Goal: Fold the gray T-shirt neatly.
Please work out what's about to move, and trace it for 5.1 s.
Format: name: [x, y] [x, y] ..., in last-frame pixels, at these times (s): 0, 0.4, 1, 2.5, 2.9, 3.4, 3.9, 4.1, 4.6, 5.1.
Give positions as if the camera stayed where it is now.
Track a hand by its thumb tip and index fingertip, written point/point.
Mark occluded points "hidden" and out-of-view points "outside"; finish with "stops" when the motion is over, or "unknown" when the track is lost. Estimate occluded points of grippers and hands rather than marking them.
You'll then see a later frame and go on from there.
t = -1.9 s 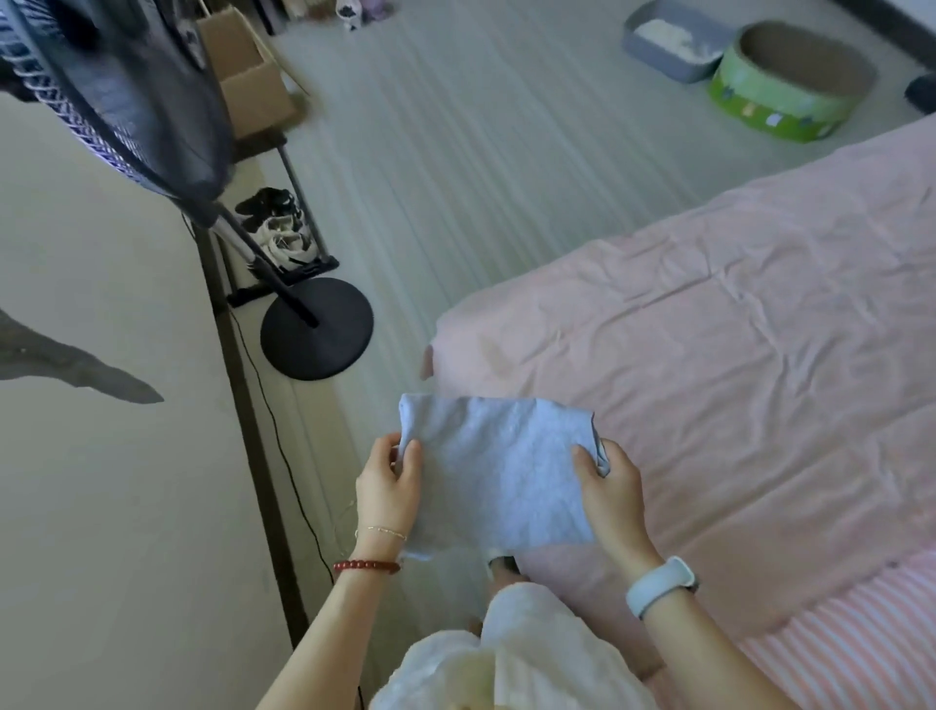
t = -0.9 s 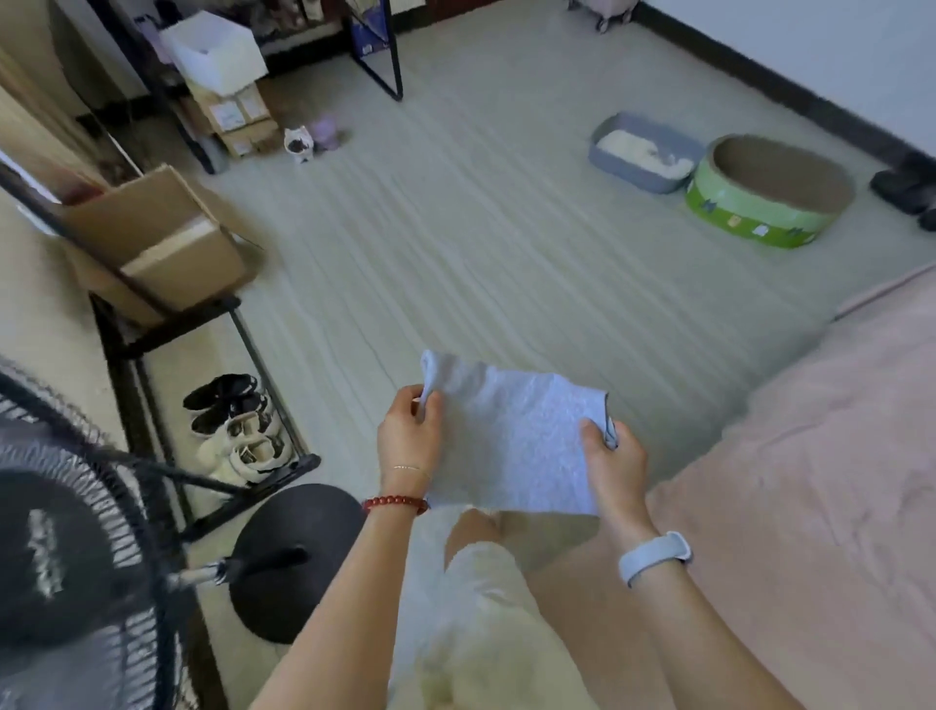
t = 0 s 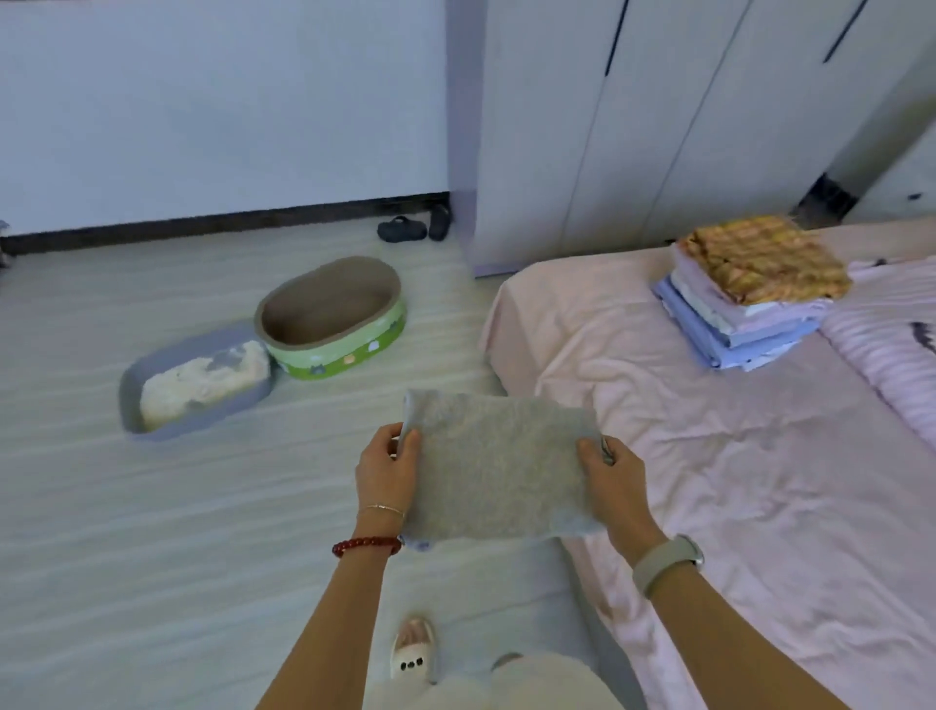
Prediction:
gray T-shirt: [502, 466] [667, 284] [808, 146] hidden hidden hidden hidden hidden hidden hidden
left hand: [413, 429]/[415, 428] [598, 273]/[596, 280] [731, 221]/[728, 224] [855, 629]/[899, 640] outside outside outside outside outside outside
right hand: [580, 439]/[576, 449] [725, 341]/[718, 344] [846, 188]/[842, 196] outside outside unknown

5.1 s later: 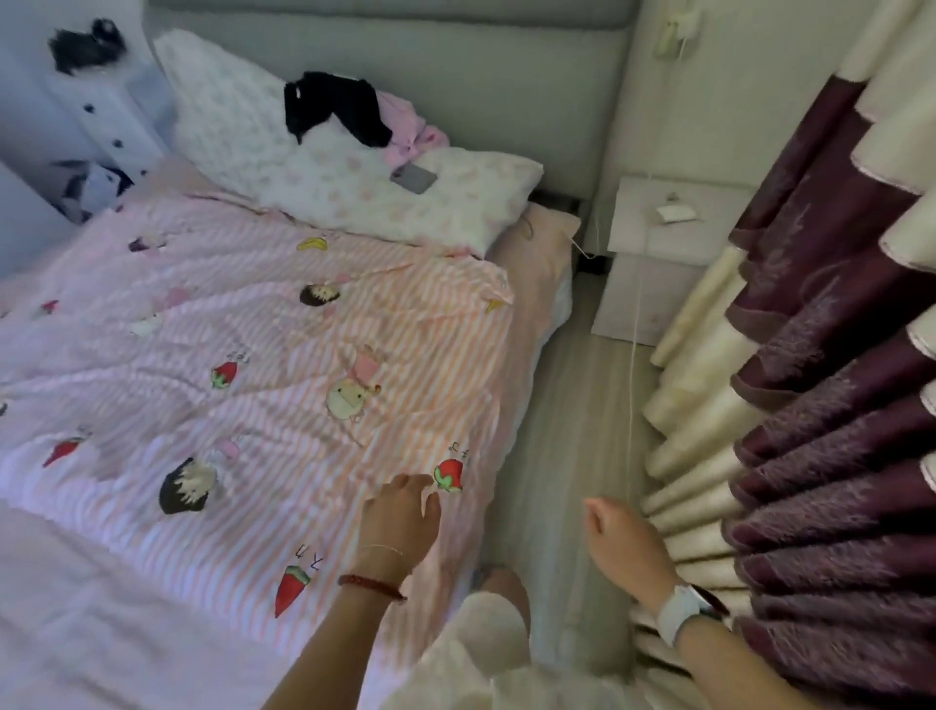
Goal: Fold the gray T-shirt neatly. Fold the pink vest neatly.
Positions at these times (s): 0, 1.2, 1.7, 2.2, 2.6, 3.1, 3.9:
pink vest: [409, 129] [398, 112] [396, 115] outside [342, 63] [255, 216] [315, 344]
left hand: [433, 487]/[431, 469] [413, 189]/[396, 187] [410, 184]/[396, 186] outside [254, 26]/[270, 23] [188, 279]/[194, 273] [369, 366]/[328, 360]
right hand: [590, 506]/[588, 513] [420, 133]/[411, 119] [421, 103]/[415, 104] outside outside [298, 124]/[292, 124] [398, 300]/[381, 302]

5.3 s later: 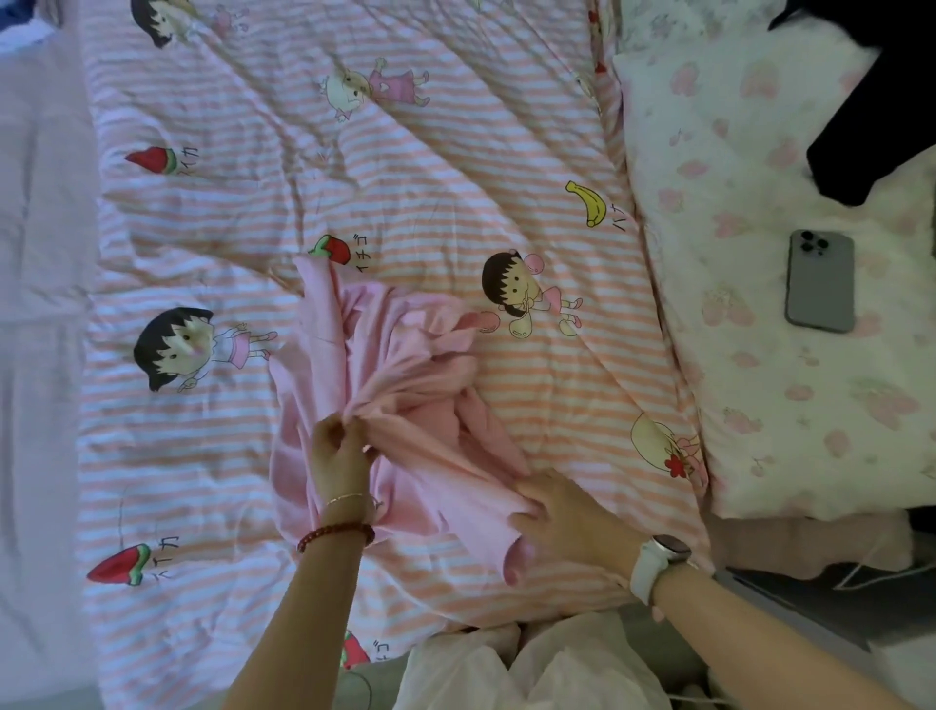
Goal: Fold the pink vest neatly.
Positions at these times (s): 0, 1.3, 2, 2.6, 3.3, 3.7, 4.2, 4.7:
pink vest: [402, 410] [368, 444] [422, 471] hidden outside [464, 295] [466, 325] [461, 298]
left hand: [356, 420]/[357, 414] [212, 518]/[229, 502] [442, 448]/[417, 466] unknown
right hand: [509, 514]/[501, 509] [455, 327]/[438, 313] [735, 367]/[735, 386] unknown

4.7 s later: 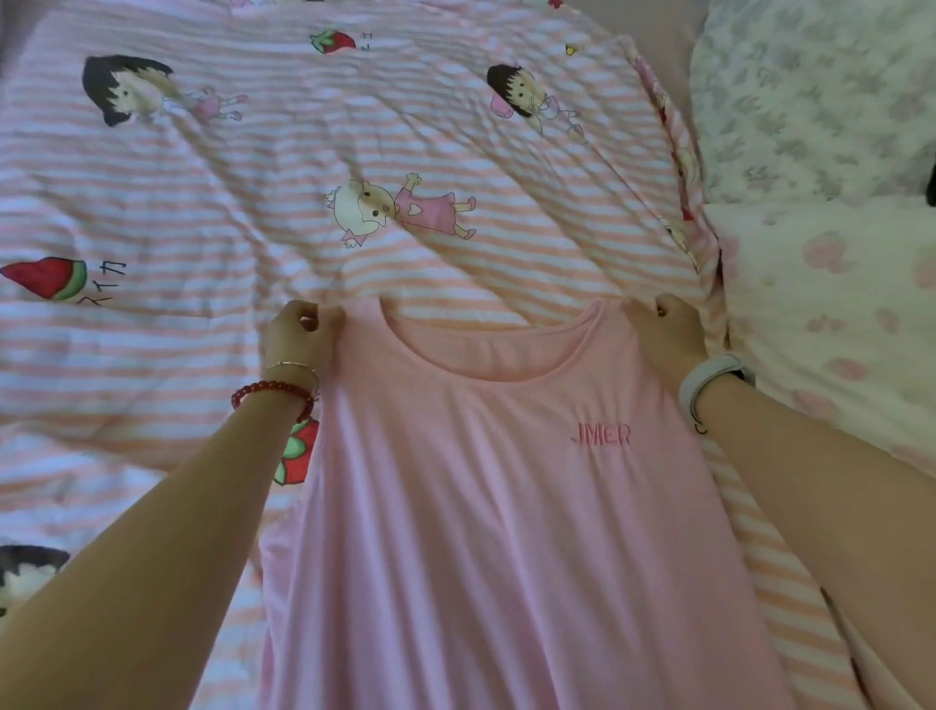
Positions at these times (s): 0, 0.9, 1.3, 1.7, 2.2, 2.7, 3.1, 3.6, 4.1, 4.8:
pink vest: [505, 527] outside outside outside outside outside outside outside outside outside
left hand: [335, 305]/[329, 310] [263, 686]/[273, 695] outside outside outside outside outside outside outside [430, 641]/[421, 569]
right hand: [626, 297]/[653, 319] outside outside outside outside outside outside outside outside [709, 695]/[672, 624]

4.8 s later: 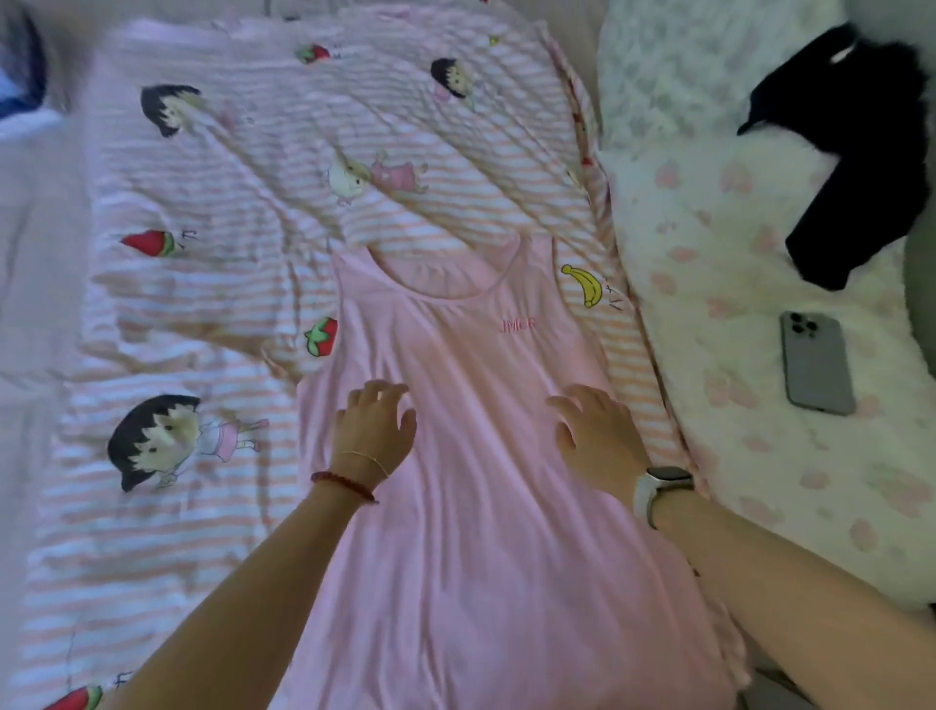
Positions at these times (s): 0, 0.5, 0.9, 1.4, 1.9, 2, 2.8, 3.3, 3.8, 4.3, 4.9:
pink vest: [483, 490] [457, 398] [458, 398] [482, 542] [501, 640] [504, 638] [497, 623] [491, 605] [477, 490] [484, 490] [466, 493]
left hand: [408, 405]/[402, 377] [357, 260]/[351, 246] [343, 251]/[339, 249] [325, 441]/[333, 432] outside outside [350, 538]/[334, 499] [294, 488]/[296, 491] [284, 385]/[280, 385] [424, 406]/[402, 369] [538, 467]/[522, 420]
right hand: [561, 420]/[547, 396] [531, 240]/[522, 223] [546, 238]/[546, 239] [626, 413]/[616, 406] outside outside [634, 506]/[635, 479] [647, 435]/[651, 431] [613, 327]/[611, 329] [627, 328]/[619, 333] [652, 381]/[646, 370]

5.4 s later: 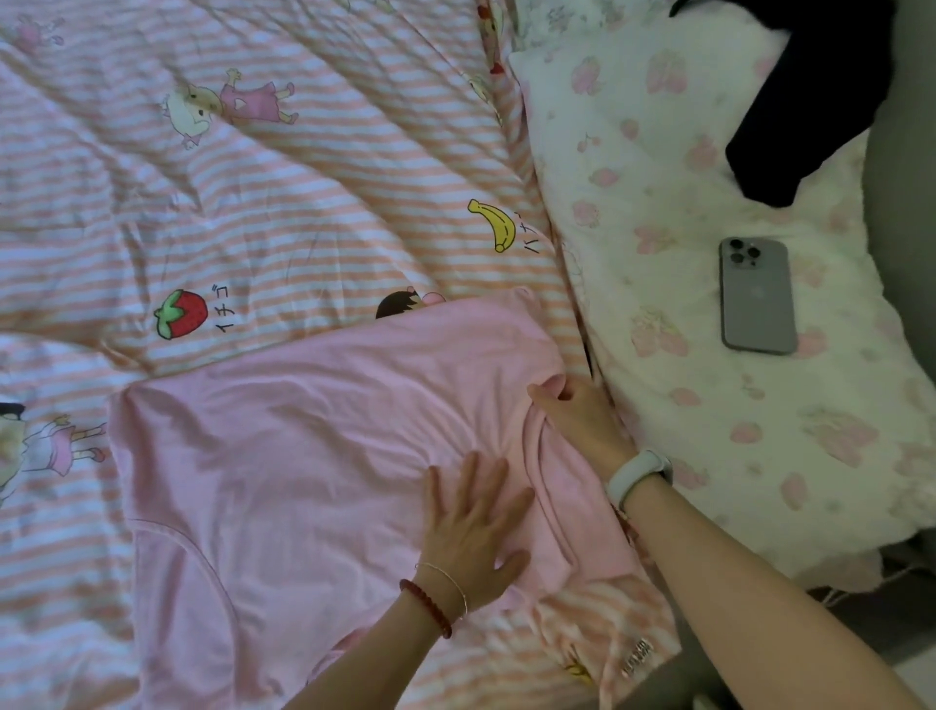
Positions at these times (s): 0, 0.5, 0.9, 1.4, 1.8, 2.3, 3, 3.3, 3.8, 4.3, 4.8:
pink vest: [366, 483] [314, 509] [247, 532] [265, 520] [262, 526] [247, 538] [214, 536] [245, 530] [272, 527] [254, 526] [262, 521]
left hand: [516, 579]/[513, 511] [333, 494]/[349, 476] [180, 569]/[218, 570] [240, 530]/[261, 532] [235, 590]/[247, 569] [249, 598]/[223, 612] [177, 642]/[162, 660] [172, 651]/[139, 633] [207, 428]/[182, 386] [116, 392]/[108, 403] [103, 386]/[123, 395]
right hand: [530, 385]/[549, 407] [421, 399]/[432, 423] [233, 501]/[223, 477] [289, 522]/[252, 524] [276, 488]/[259, 487] [174, 395]/[180, 394] [137, 425]/[102, 406] [224, 394]/[202, 364] [319, 355]/[320, 327] [300, 331]/[322, 334] [343, 316]/[351, 318]

